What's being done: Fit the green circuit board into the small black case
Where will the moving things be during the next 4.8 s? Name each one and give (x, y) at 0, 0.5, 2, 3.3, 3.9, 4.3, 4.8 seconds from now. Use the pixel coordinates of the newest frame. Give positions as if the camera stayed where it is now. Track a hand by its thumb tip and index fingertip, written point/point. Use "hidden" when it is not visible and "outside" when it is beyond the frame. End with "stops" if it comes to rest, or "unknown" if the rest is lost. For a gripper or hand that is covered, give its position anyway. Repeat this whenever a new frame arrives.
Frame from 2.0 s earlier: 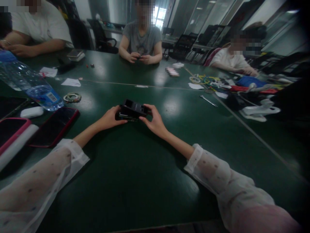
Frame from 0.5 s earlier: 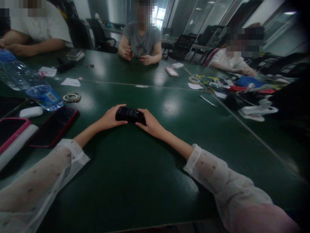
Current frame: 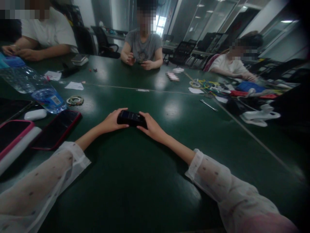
small black case cover: (132, 118) (133, 119) (134, 119) (148, 109) (147, 112) (146, 106) (136, 112)
right hand: (139, 128)/(138, 113) (140, 126)/(139, 113) (140, 126)/(139, 112) (149, 116)/(155, 108) (148, 119)/(153, 110) (148, 115)/(154, 105) (141, 122)/(144, 108)

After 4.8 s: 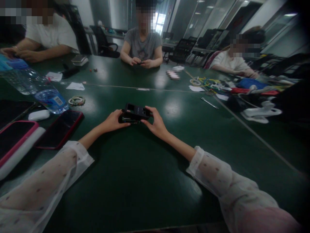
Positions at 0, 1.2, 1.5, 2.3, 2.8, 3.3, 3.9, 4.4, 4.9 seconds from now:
small black case cover: (137, 111) (134, 118) (134, 118) (134, 118) (134, 118) (138, 112) (150, 105) (151, 109) (151, 110)
right hand: (143, 121)/(145, 107) (140, 125)/(139, 111) (140, 125)/(139, 112) (140, 126)/(139, 112) (141, 125)/(140, 113) (142, 122)/(144, 109) (152, 113)/(158, 104) stops

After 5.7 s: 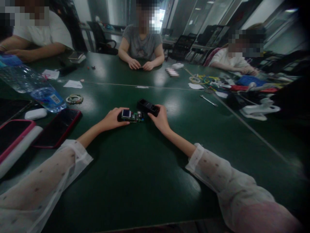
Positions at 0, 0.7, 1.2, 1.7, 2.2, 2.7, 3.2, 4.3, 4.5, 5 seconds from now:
small black case cover: (148, 107) (135, 111) (133, 116) (133, 116) (133, 116) (133, 115) (133, 115) (134, 115) (134, 115) (137, 112)
right hand: (150, 113)/(155, 106) (141, 120)/(143, 106) (139, 123)/(139, 110) (139, 124)/(139, 111) (139, 124)/(139, 111) (139, 124)/(139, 111) (139, 124)/(139, 111) (140, 123)/(140, 111) (141, 122)/(140, 111) (141, 120)/(142, 108)

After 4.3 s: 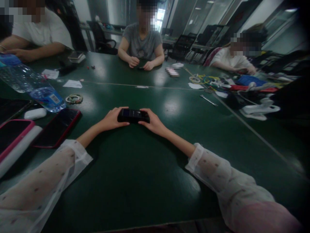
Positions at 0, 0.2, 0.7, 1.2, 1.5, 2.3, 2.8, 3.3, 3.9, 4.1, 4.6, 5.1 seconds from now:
small black case cover: (134, 115) (134, 115) (137, 112) (149, 100) (152, 103) (150, 107) (150, 105) (137, 109) (134, 114) stops
right hand: (140, 122)/(140, 111) (140, 122)/(140, 111) (141, 120)/(142, 108) (150, 111)/(158, 100) (152, 110)/(159, 103) (150, 113)/(157, 104) (150, 110)/(156, 103) (143, 117)/(145, 104) (139, 121)/(140, 107) (139, 121)/(140, 107) (139, 122)/(139, 109) (139, 122)/(140, 110)

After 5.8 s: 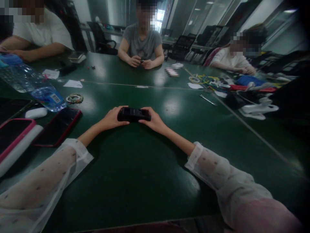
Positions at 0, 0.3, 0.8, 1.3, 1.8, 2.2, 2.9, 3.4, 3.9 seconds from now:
small black case cover: (135, 114) (137, 112) (148, 104) (148, 107) (148, 106) (148, 107) (148, 106) (145, 103) (137, 108)
right hand: (140, 121)/(141, 110) (140, 120)/(143, 108) (149, 111)/(156, 103) (149, 113)/(155, 105) (149, 113)/(155, 105) (150, 113)/(155, 105) (150, 113)/(155, 105) (147, 111)/(152, 100) (142, 116)/(144, 103)

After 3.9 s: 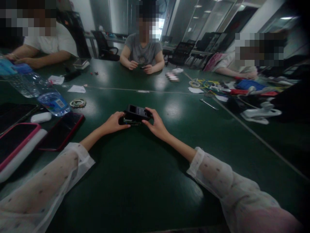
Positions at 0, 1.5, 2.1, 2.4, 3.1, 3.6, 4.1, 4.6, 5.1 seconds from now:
small black case cover: (139, 113) (135, 119) (135, 120) (138, 117) (150, 110) (149, 112) (148, 112) (137, 114) (136, 116)
right hand: (143, 121)/(145, 108) (140, 127)/(140, 115) (140, 128)/(141, 115) (141, 126)/(142, 114) (150, 117)/(156, 109) (149, 118)/(155, 109) (150, 117)/(154, 109) (143, 123)/(144, 108) (142, 124)/(141, 110)

